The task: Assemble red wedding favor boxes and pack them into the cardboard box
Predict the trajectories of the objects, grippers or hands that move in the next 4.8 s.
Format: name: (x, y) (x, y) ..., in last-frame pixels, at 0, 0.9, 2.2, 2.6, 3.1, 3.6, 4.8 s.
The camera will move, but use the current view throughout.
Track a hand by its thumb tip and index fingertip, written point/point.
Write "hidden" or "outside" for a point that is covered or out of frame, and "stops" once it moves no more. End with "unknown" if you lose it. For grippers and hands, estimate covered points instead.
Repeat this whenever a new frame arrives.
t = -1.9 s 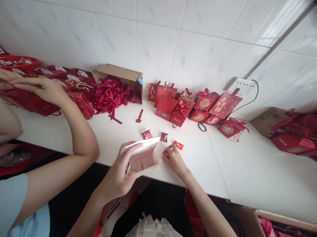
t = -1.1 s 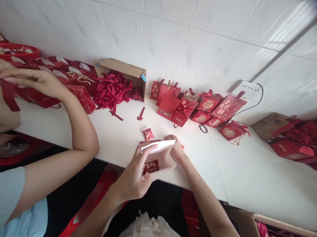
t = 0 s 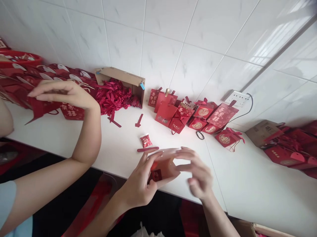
red and cream favor box with cartoon couple: (163, 167) (167, 171) (185, 153) (184, 146) (186, 146) (192, 140) (192, 140)
dark red handle strap: (148, 149) (148, 149) hidden hidden (205, 154) (195, 158) (196, 153)
left hand: (150, 181)/(164, 153) (154, 185)/(168, 157) (181, 147)/(191, 138) (179, 135)/(182, 131) (183, 134)/(183, 131) (199, 155)/(195, 150) (200, 153)/(192, 153)
right hand: (196, 172)/(182, 166) (191, 181)/(192, 172) (194, 138)/(190, 137) (205, 137)/(200, 135) (223, 147)/(209, 143) (199, 152)/(200, 155) (197, 152)/(197, 152)

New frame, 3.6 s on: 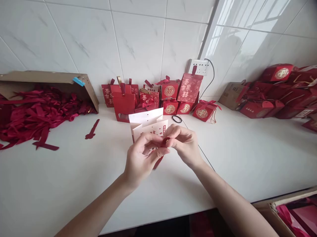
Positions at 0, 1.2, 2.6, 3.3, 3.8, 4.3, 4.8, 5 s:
dark red handle strap: (161, 155) (160, 146) (156, 166) (171, 165) (172, 166) (172, 170) (157, 146) (157, 145)
left hand: (167, 147)/(160, 142) (165, 144)/(157, 149) (161, 140)/(159, 148) (163, 143)/(155, 145) (162, 145)/(156, 147) (161, 147)/(154, 149) (159, 141)/(156, 145) (157, 141)/(158, 145)
right hand: (163, 142)/(169, 146) (162, 144)/(162, 145) (164, 141)/(162, 146) (161, 139)/(161, 147) (163, 141)/(161, 148) (161, 144)/(160, 150) (156, 146)/(159, 145) (156, 145)/(158, 147)

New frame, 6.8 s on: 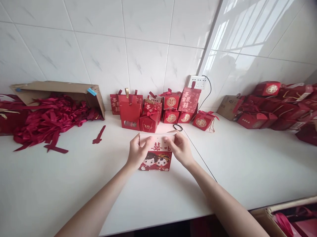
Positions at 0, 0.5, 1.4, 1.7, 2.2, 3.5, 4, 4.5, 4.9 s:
dark red handle strap: hidden hidden hidden (183, 148) hidden (159, 159) (162, 155) (164, 155) (169, 158)
left hand: (152, 136)/(150, 140) (155, 138)/(153, 140) (157, 140)/(155, 139) (157, 139)/(153, 141) (157, 139)/(155, 139) (156, 140)/(160, 140) (158, 141)/(160, 141) (159, 144)/(161, 145) (155, 140)/(153, 135)
right hand: (165, 138)/(165, 140) (171, 141)/(165, 140) (177, 130)/(174, 128) (185, 135)/(185, 139) (177, 139)/(175, 139) (162, 143)/(162, 143) (161, 145)/(162, 142) (164, 144)/(164, 149) (167, 142)/(162, 145)

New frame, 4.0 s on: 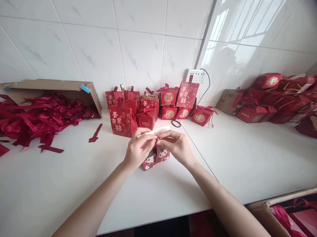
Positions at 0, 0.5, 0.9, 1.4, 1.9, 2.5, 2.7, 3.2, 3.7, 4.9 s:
red and cream favor box with cartoon couple: (156, 153) (156, 154) (154, 155) (154, 155) (155, 156) (153, 156) (154, 156) (166, 155) (165, 157) (156, 155)
dark red handle strap: (158, 153) (159, 152) (164, 155) (160, 154) (161, 140) (164, 142) (166, 138) (168, 142) (171, 152) (186, 162)
left hand: (153, 138)/(156, 138) (154, 141)/(156, 142) (150, 137)/(148, 132) (151, 137)/(150, 135) (156, 139)/(153, 137) (154, 139)/(151, 138) (156, 142)/(154, 141) (166, 164)/(165, 169) (166, 168)/(161, 180) (166, 173)/(165, 176)
right hand: (156, 142)/(158, 139) (159, 141)/(159, 147) (162, 139)/(158, 142) (161, 139)/(157, 141) (161, 137)/(164, 135) (164, 144)/(169, 145) (174, 138)/(178, 140) (164, 134)/(164, 129) (169, 140)/(164, 142) (169, 163)/(172, 159)

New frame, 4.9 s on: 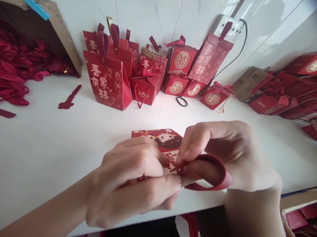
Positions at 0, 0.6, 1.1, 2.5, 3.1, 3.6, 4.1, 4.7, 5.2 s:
red and cream favor box with cartoon couple: (159, 150) (156, 148) (156, 147) (166, 148) (169, 152) (172, 162) (180, 178) hidden hidden
dark red handle strap: (222, 176) (217, 171) (215, 170) (228, 204) (237, 226) outside outside hidden hidden
left hand: (174, 184)/(173, 192) (174, 171)/(161, 193) (180, 167)/(162, 194) (183, 186)/(194, 193) (183, 201)/(196, 212) (190, 207)/outside outside unknown
right hand: (186, 172)/(193, 168) (183, 163)/(190, 161) (180, 164)/(188, 162) (200, 174)/(206, 176) (206, 192)/(193, 186) (220, 210)/(195, 217) outside unknown

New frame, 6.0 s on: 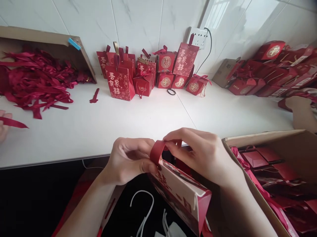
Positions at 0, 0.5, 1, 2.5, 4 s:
red and cream favor box with cartoon couple: (179, 190) (181, 190) (182, 186) (179, 185) (159, 129)
dark red handle strap: (158, 151) (167, 152) (167, 153) (163, 159) (162, 109)
left hand: (161, 167)/(159, 169) (167, 172)/(168, 171) (166, 168)/(169, 171) (164, 167)/(156, 172) (161, 116)/(160, 113)
right hand: (169, 143)/(164, 143) (174, 150)/(173, 145) (174, 153)/(171, 147) (172, 158)/(169, 156) (165, 116)/(163, 114)

